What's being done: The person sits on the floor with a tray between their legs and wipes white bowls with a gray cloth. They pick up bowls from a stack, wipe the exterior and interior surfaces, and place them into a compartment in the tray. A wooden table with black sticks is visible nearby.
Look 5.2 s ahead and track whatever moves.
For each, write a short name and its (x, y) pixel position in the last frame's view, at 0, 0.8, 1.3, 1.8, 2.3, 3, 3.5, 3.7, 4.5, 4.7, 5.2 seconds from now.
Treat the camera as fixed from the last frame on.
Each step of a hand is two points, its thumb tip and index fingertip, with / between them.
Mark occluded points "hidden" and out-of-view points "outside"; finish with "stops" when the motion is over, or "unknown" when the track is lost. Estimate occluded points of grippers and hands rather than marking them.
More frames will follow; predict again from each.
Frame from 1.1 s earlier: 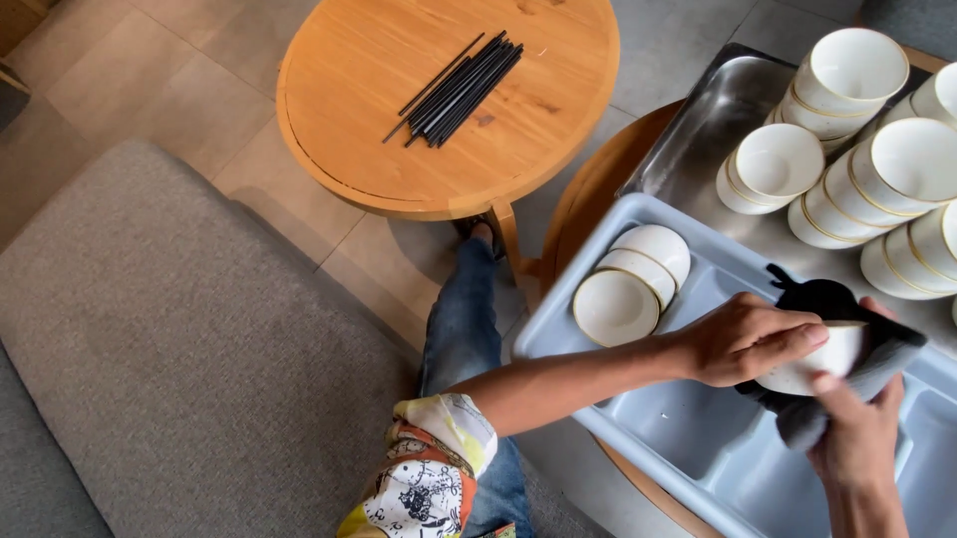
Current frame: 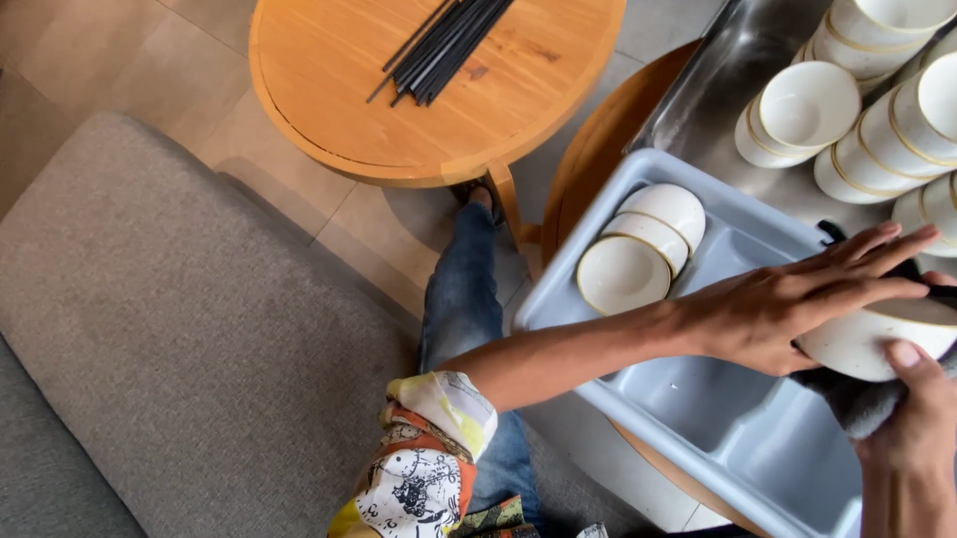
white bowl with gold rim: (876, 338) (907, 334) (823, 292) (888, 318) (838, 340) (854, 306) (869, 274) (739, 265) (644, 298) (642, 291) (642, 289)
gray cloth with black edging: (867, 392) outside (898, 337) (876, 407) (874, 351) (907, 327) (950, 311) (943, 316) (887, 310) (879, 308) (859, 309)
left hand: (843, 350)/(917, 288) (885, 415)/outside (843, 311)/(806, 226) (874, 399)/(907, 259) (832, 398)/(887, 258) (852, 252)/(923, 266) (868, 291)/(837, 177) (734, 321)/(712, 175) (650, 337)/(682, 269) (649, 334)/(677, 265) (630, 340)/(676, 269)
right hand: (895, 347)/(928, 279) (909, 351)/(951, 274) (865, 379)/(949, 271) (885, 368)/(897, 373) (906, 322)/(901, 272) (788, 347)/(919, 295) outside outside (895, 287)/(908, 266) (889, 286)/(903, 266) (866, 281)/(882, 266)

